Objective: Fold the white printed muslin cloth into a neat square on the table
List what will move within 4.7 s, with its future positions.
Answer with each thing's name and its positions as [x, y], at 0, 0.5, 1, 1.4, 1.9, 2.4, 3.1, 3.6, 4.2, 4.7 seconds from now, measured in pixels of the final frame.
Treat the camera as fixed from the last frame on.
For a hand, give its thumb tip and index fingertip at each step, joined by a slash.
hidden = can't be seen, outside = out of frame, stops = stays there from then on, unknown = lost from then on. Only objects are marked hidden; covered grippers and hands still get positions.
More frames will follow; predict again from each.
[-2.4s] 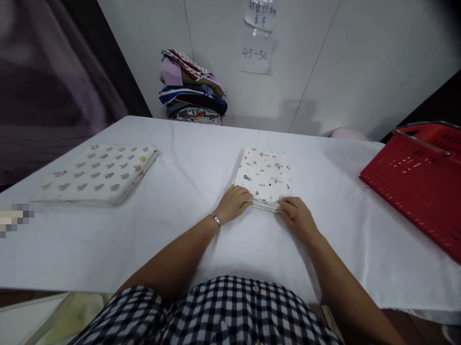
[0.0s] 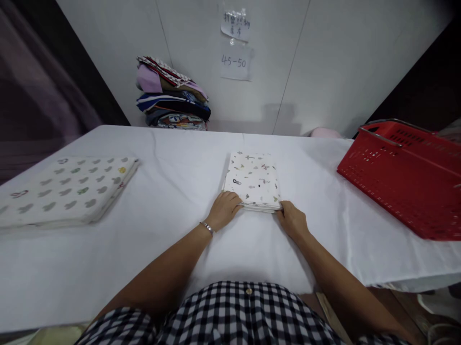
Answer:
left hand: [243, 205]/[241, 205] [246, 206]/[247, 201] [247, 205]/[248, 205] [246, 207]/[247, 206] [218, 196]/[219, 200] [221, 201]/[222, 203] [222, 200]/[221, 205] stops
right hand: [280, 210]/[279, 206] [272, 212]/[269, 200] [272, 208]/[267, 205] [261, 215]/[253, 203] [251, 212]/[243, 201] [227, 203]/[226, 202] stops

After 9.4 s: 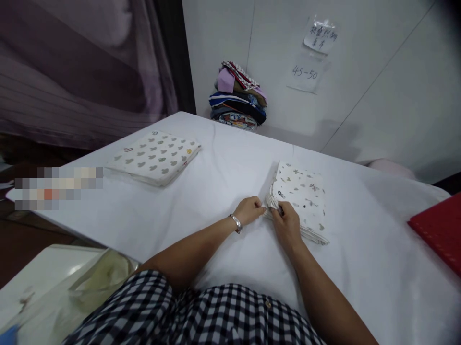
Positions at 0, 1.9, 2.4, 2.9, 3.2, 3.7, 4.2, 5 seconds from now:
white printed muslin cloth: [299, 197] [304, 198] [306, 206] [306, 207] [288, 198] [282, 186] stops
left hand: [264, 210]/[261, 210] [279, 225]/[275, 220] [286, 208]/[279, 212] [284, 179]/[279, 170] [258, 177]/[253, 173] [259, 183]/[259, 176] [267, 193]/[270, 191] [270, 196]/[272, 193]

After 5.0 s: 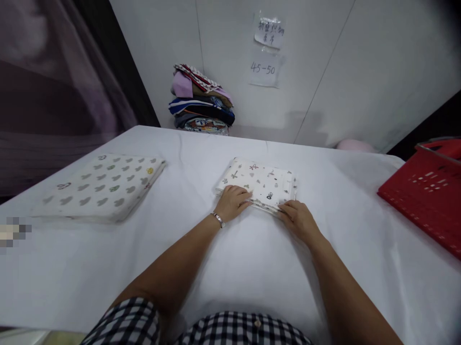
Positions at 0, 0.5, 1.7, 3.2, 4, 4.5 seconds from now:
left hand: [251, 202]/[252, 198] [251, 200]/[253, 198] [252, 202]/[254, 199] [251, 203]/[254, 197] [231, 194]/[234, 191] [219, 192]/[224, 187]

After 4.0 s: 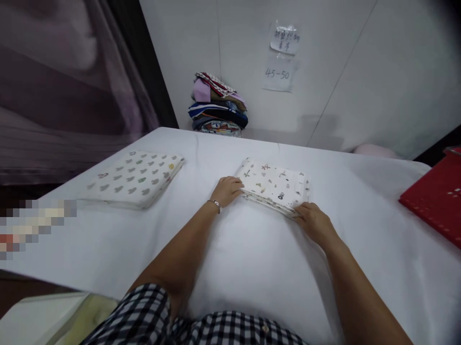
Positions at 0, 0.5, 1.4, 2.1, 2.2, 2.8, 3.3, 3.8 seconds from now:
left hand: [242, 191]/[245, 188] [231, 188]/[237, 184] [257, 200]/[265, 199] [300, 214]/[299, 211] [304, 212]/[298, 212] [301, 207]/[296, 215] [302, 214]/[300, 216] [302, 214]/[301, 215]
right hand: [298, 217]/[292, 213] [297, 216]/[292, 212] [296, 216]/[290, 213] [307, 212]/[310, 215] [308, 213]/[310, 217] [304, 214]/[307, 219] stops

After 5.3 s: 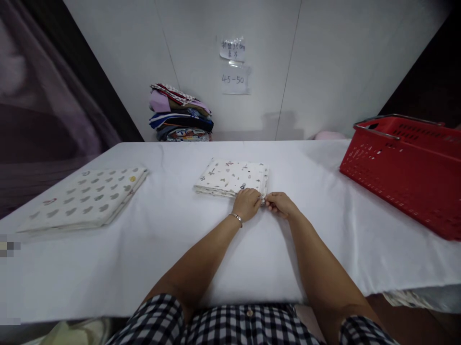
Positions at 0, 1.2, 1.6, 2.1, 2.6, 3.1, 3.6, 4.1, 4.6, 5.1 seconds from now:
left hand: [260, 200]/[261, 199] [260, 200]/[258, 198] [259, 198]/[257, 197] [258, 197]/[257, 196] [258, 201]/[259, 197] [253, 196]/[254, 191] stops

